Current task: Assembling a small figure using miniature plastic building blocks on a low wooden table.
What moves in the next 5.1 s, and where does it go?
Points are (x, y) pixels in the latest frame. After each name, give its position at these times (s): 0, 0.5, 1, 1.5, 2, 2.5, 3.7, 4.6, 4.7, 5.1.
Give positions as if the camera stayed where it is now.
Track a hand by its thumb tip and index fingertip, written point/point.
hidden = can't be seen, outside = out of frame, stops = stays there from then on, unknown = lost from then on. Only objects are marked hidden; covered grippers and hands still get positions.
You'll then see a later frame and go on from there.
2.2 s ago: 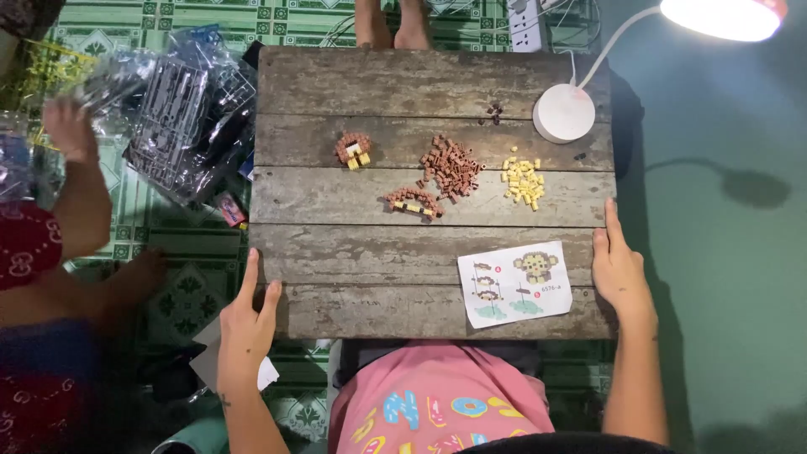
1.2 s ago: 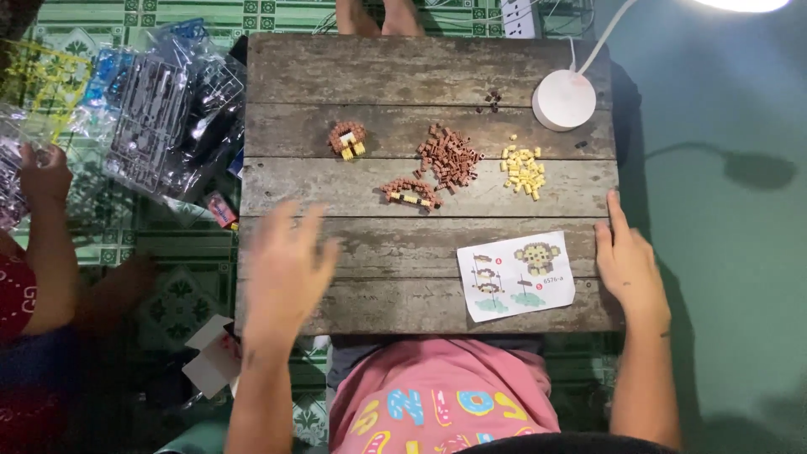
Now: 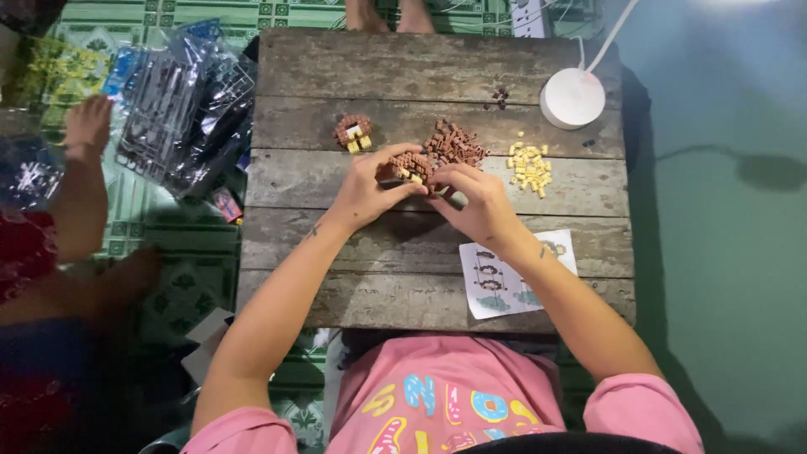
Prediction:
curved brown block assembly: (411, 168) (425, 173) (433, 178) (450, 144) (434, 158) (437, 194) (420, 170) (449, 141) (449, 144) (456, 149)
left hand: (429, 185)/(428, 143) (432, 191)/(433, 159) (429, 196)/(439, 158) (424, 195)/(433, 180) (400, 166)/(407, 170) (434, 178)/(437, 169) (424, 156)/(425, 144) (462, 159)/(451, 135) (453, 161)/(449, 130) (454, 165)/(459, 131)
right hand: (430, 195)/(429, 182) (427, 203)/(437, 192) (440, 201)/(449, 192) (466, 162)/(462, 158) (453, 176)/(449, 164) (442, 176)/(440, 166) (504, 121)/(501, 114) (463, 159)/(464, 150) stops

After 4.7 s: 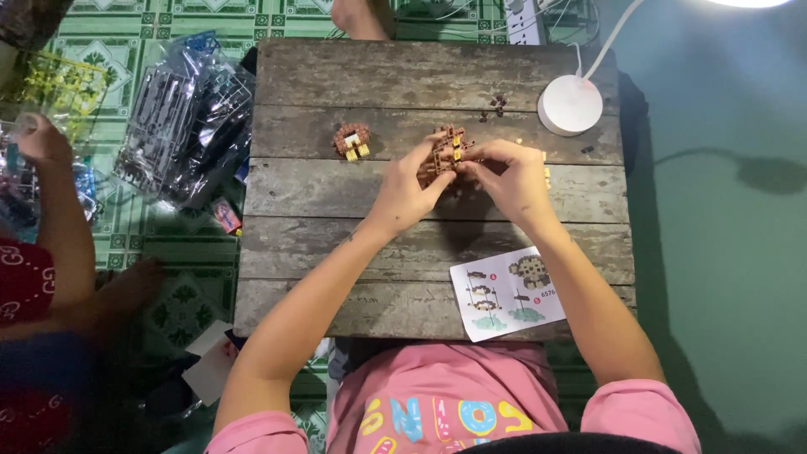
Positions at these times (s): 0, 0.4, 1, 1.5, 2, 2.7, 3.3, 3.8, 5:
curved brown block assembly: (448, 153) (450, 156) (410, 135) (431, 150) (440, 162) (450, 162) (440, 159) hidden (397, 241)
small yellow and brown block strip: hidden hidden hidden hidden hidden hidden (467, 174) (472, 166) (455, 161)
left hand: (452, 170)/(447, 139) (452, 174)/(458, 140) (441, 156)/(415, 124) (449, 171)/(441, 145) (451, 159)/(452, 149) (460, 182)/(458, 148) (448, 181)/(451, 127) (463, 230)/(453, 214) (449, 165)/(457, 157)
right hand: (464, 163)/(463, 156) (466, 168)/(467, 161) (506, 124)/(501, 119) (465, 157)/(461, 143) (455, 168)/(457, 160) (476, 151)/(474, 148) (458, 180)/(466, 153) (491, 151)/(493, 146) (478, 165)/(471, 148)

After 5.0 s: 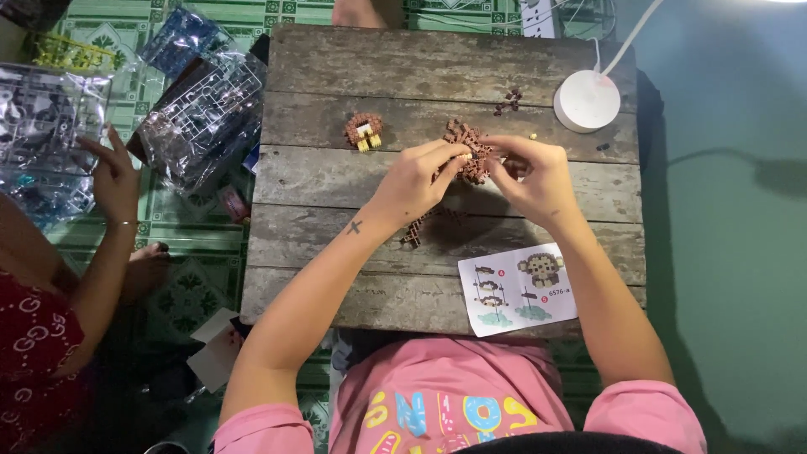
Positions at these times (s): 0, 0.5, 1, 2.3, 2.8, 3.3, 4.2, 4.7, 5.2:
small yellow and brown block strip: (469, 155) (477, 169) (457, 154) (439, 128) (453, 141) (446, 138) (463, 146) (471, 160) (456, 142)
left hand: (463, 159)/(471, 151) (469, 171)/(472, 167) (460, 161)/(460, 149) (431, 133)/(439, 127) (449, 144)/(457, 141) (440, 139)/(448, 136) (453, 149)/(459, 140) (461, 160)/(469, 156) (446, 146)/(456, 136)
right hand: (491, 160)/(485, 142) (486, 169)/(482, 169) (614, 142)/(616, 148) (452, 90)/(448, 82) (532, 172)/(534, 157) (354, 282)/(338, 263) (481, 157)/(481, 139) (486, 165)/(483, 156) (520, 172)/(516, 146)

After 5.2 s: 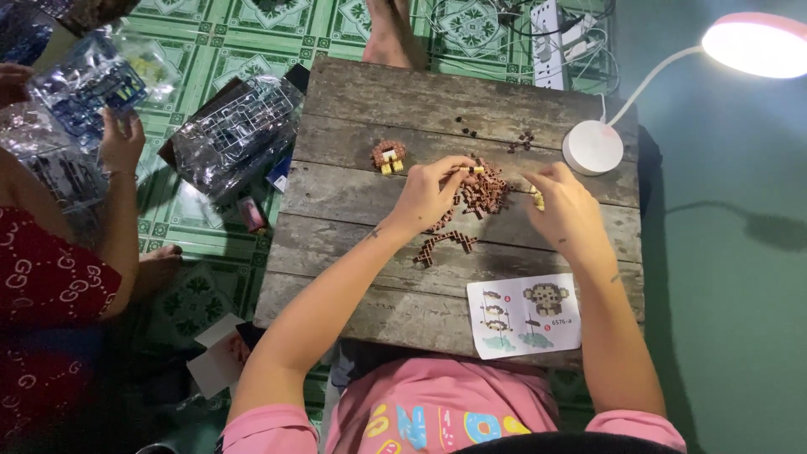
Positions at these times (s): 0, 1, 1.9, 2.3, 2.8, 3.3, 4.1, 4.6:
curved brown block assembly: (444, 243) (444, 243) (444, 243) (444, 243) (444, 243) (454, 237) (487, 188) (484, 185)
brown block strip with pink and yellow pieces: (440, 222) (440, 222) (440, 222) (440, 222) (440, 222) (433, 200) (450, 181) hidden
small yellow and brown block strip: (475, 169) (482, 180) (481, 198) hidden hidden hidden hidden hidden
left hand: (465, 171)/(476, 164) (477, 177)/(482, 165) (490, 201)/(491, 196) (457, 140)/(459, 141) (449, 176)/(443, 183) (433, 184)/(440, 170) (464, 174)/(472, 174) (477, 178)/(490, 172)
right hand: (531, 202)/(528, 179) (483, 192)/(497, 168) (513, 178)/(511, 173) (559, 199)/(560, 193) (528, 200)/(526, 191) (473, 244)/(473, 233) (490, 202)/(485, 195) (486, 185)/(489, 176)

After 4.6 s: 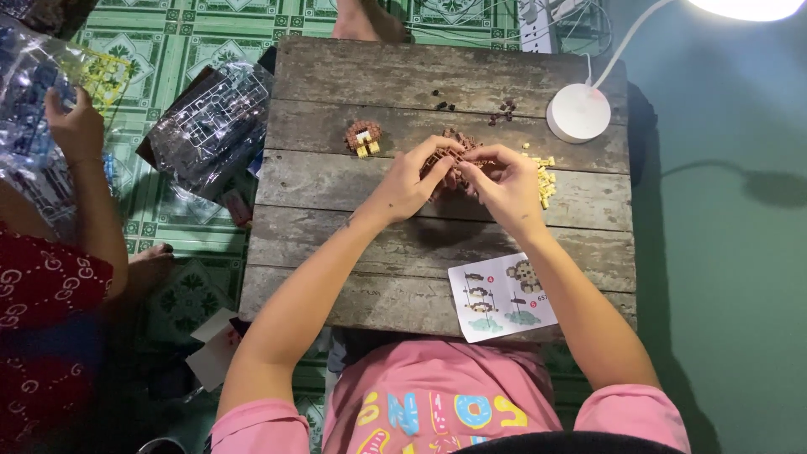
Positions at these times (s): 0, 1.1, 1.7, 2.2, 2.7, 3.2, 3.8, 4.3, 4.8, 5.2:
left hand: (450, 157)/(465, 149) (451, 166)/(458, 157) (437, 153)/(451, 139) (441, 156)/(448, 144) (450, 164)/(455, 154) (444, 143)/(441, 127) (444, 160)/(436, 146) (447, 161)/(435, 151) (445, 153)/(455, 143) (443, 153)/(452, 141)
right hand: (462, 164)/(466, 153) (461, 164)/(463, 152) (462, 161)/(459, 152) (459, 164)/(459, 153) (457, 167)/(454, 161) (450, 171)/(450, 160) (450, 179)/(447, 174) (456, 164)/(458, 158) (459, 160)/(462, 147) (465, 162)/(461, 147)

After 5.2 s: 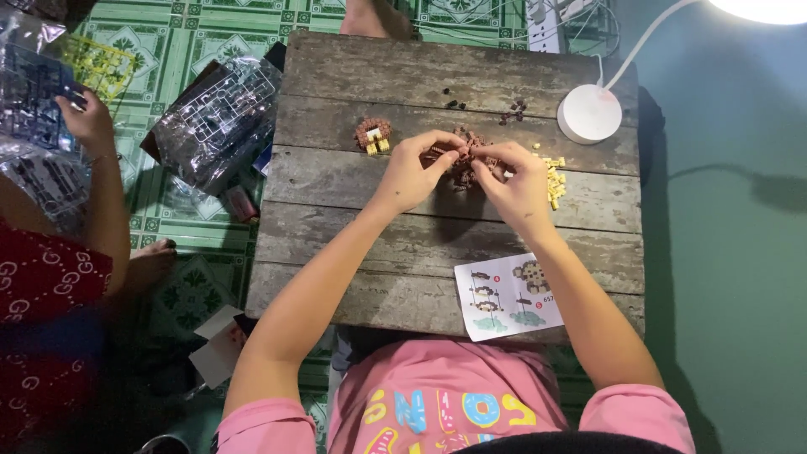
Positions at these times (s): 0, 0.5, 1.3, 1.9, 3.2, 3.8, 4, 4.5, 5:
curved brown block assembly: (459, 156) (454, 161) (457, 152) (461, 159) (459, 152) (424, 165) (422, 153) (457, 160) (459, 156)
brown block strip with pink and yellow pieces: hidden hidden hidden hidden hidden (454, 166) (447, 168) (468, 175) (468, 164)
left hand: (454, 152)/(463, 140) (453, 151)/(458, 144) (448, 143)/(463, 128) (459, 156)/(467, 149) (450, 166)/(456, 147) (434, 178)/(426, 168) (433, 164)/(436, 160) (462, 167)/(470, 154) (463, 161)/(466, 150)

